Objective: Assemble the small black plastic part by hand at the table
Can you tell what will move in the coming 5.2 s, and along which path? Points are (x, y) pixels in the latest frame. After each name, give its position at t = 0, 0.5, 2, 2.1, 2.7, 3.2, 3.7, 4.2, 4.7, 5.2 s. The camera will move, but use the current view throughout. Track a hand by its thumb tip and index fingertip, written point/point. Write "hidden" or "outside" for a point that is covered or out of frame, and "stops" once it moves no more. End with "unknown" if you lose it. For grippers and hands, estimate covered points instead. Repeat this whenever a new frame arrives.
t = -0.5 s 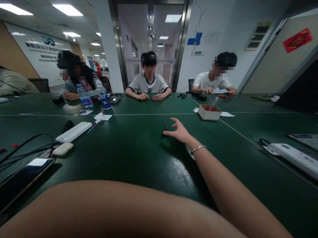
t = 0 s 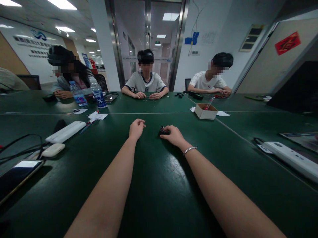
small black plastic part with metal tip: (164, 132) (155, 124) stops
left hand: (142, 123)/(145, 124) (146, 125)/(146, 120) (152, 124)/(152, 122) (153, 124)/(152, 122) (152, 123)/(153, 123) (152, 123)/(153, 124) (152, 122)/(152, 126) (151, 121)/(152, 126) stops
right hand: (161, 136)/(162, 132) (153, 128)/(154, 125) (157, 123)/(155, 120) stops

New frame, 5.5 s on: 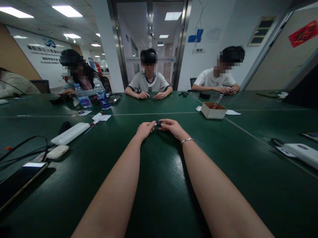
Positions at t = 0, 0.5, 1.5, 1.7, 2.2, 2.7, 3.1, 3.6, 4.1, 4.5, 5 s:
left hand: (155, 121)/(153, 130) (155, 121)/(152, 130) (156, 123)/(155, 128) (157, 125)/(156, 127) (157, 128)/(155, 125) (156, 123)/(155, 122) stops

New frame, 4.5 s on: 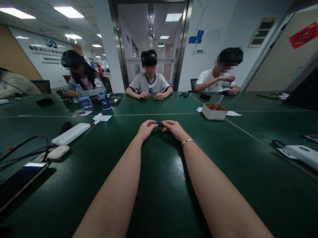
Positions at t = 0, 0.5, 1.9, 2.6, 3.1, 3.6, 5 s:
left hand: (155, 124)/(157, 123) (155, 123)/(157, 123) (157, 127)/(157, 123) (158, 130)/(165, 125) unknown

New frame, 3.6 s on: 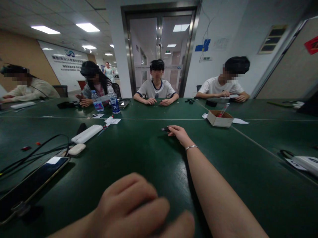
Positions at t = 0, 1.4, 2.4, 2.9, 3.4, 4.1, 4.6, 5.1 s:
left hand: (155, 212)/(172, 205) (163, 129)/(164, 127) (161, 126)/(163, 128) (162, 129)/(164, 126) stops

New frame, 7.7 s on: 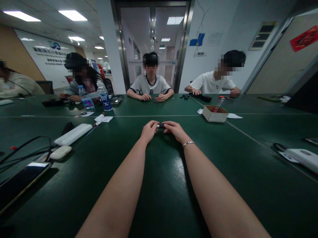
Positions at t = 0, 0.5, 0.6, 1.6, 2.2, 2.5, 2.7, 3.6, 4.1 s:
small black plastic part with metal tip: hidden hidden hidden hidden (91, 177) (142, 133) (149, 128) (153, 124) (158, 123)
right hand: (163, 125)/(162, 123) (159, 133)/(161, 128) (159, 133)/(161, 129) unknown

